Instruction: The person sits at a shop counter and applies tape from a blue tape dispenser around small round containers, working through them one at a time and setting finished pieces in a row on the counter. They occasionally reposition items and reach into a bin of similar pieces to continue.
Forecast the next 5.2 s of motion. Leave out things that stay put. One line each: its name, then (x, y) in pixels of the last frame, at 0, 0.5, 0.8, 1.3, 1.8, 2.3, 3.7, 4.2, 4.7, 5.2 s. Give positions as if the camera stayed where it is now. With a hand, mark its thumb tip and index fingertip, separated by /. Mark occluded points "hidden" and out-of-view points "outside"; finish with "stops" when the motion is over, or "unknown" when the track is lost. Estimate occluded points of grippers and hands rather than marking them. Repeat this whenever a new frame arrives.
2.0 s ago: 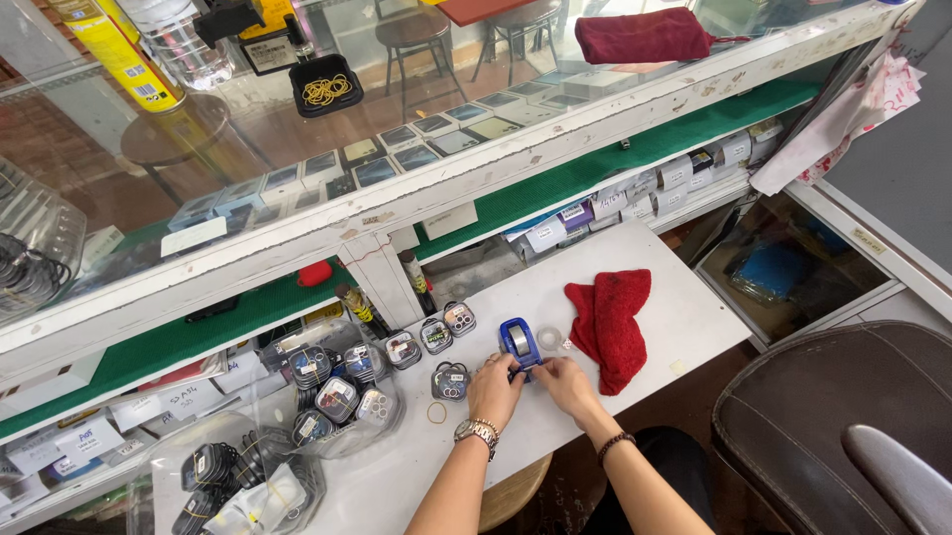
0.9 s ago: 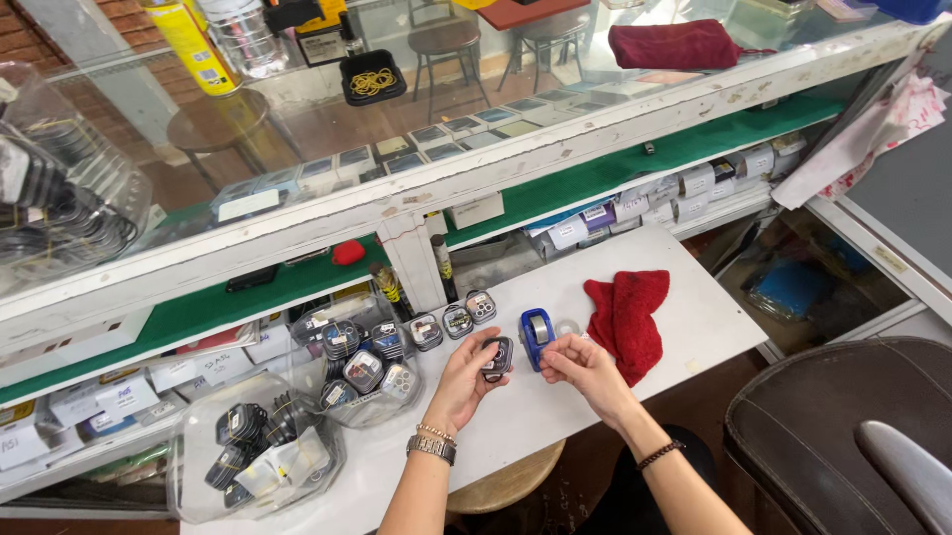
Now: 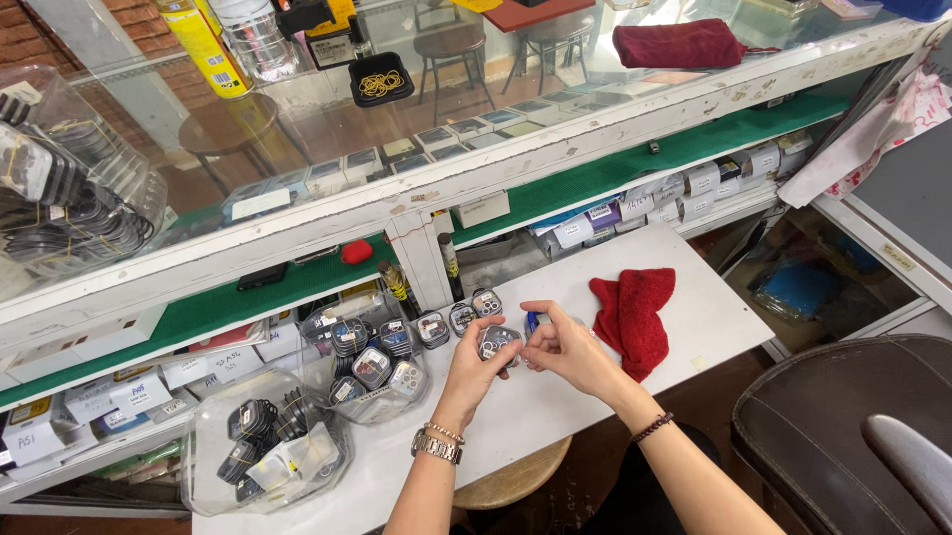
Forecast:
small clear-lidded black case: (500, 345) (496, 346) (498, 346) (496, 343) (502, 353) (487, 341) (502, 365) (488, 366) (516, 382) (515, 384)
stack of small black cases: (472, 362) (472, 362) (472, 362) (472, 362) (472, 362) hidden (479, 366) (483, 363) (513, 377) (513, 377)
left hand: (518, 343)/(507, 321) (512, 339)/(505, 322) (517, 346)/(507, 321) (511, 336)/(498, 316) (506, 341)/(510, 329) (489, 325)/(489, 324) (470, 363)/(455, 354) (491, 367)/(463, 354) (510, 396)/(495, 357) (513, 391)/(493, 355)
right hand: (524, 353)/(521, 312) (523, 354)/(519, 308) (524, 353)/(520, 307) (523, 353)/(517, 306) (520, 351)/(514, 310) (506, 362)/(504, 324) (506, 365)/(514, 359) (489, 370)/(497, 353) (518, 395)/(527, 354) (522, 390)/(527, 357)

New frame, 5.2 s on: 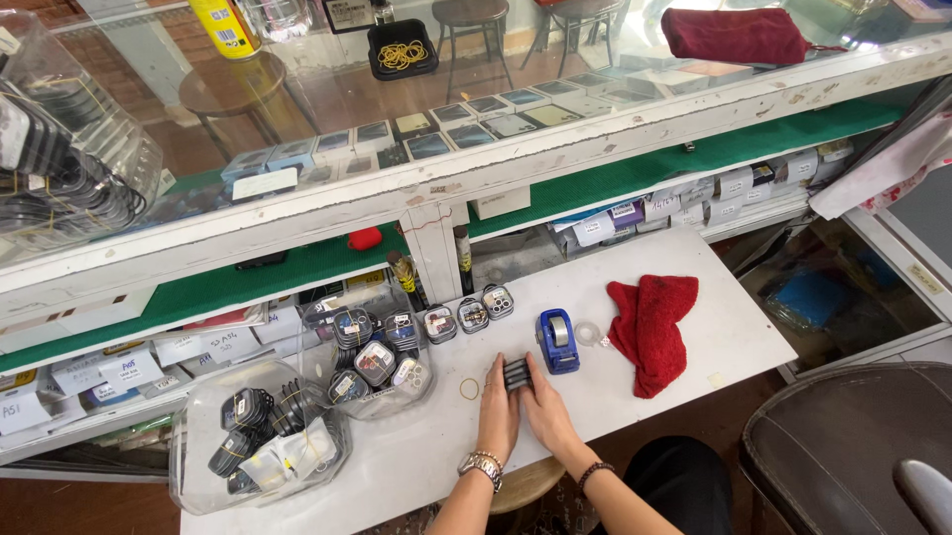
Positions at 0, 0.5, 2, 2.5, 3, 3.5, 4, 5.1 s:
small clear-lidded black case: (518, 379) (511, 389) (469, 388) (480, 386) (482, 389) (504, 367) (535, 288) (528, 282)
stack of small black cases: (516, 373) (510, 384) (472, 382) (484, 379) (483, 387) (504, 364) (535, 286) (530, 284)
rubber band: (469, 389) (469, 389) hidden (511, 380) hidden hidden hidden hidden
left hand: (515, 387)/(497, 348) (511, 403)/(494, 360) (461, 391)/(469, 382) (469, 388)/(488, 378) (493, 393)/(471, 363) (502, 364)/(497, 354) (523, 375)/(489, 349) (365, 298)/(335, 311)
right hand: (524, 387)/(531, 352) (534, 368)/(532, 347) (480, 383)/(477, 377) (511, 381)/(509, 381) (498, 366)/(486, 367) (514, 367)/(512, 353) (527, 280)/(540, 263) (461, 334)/(450, 335)

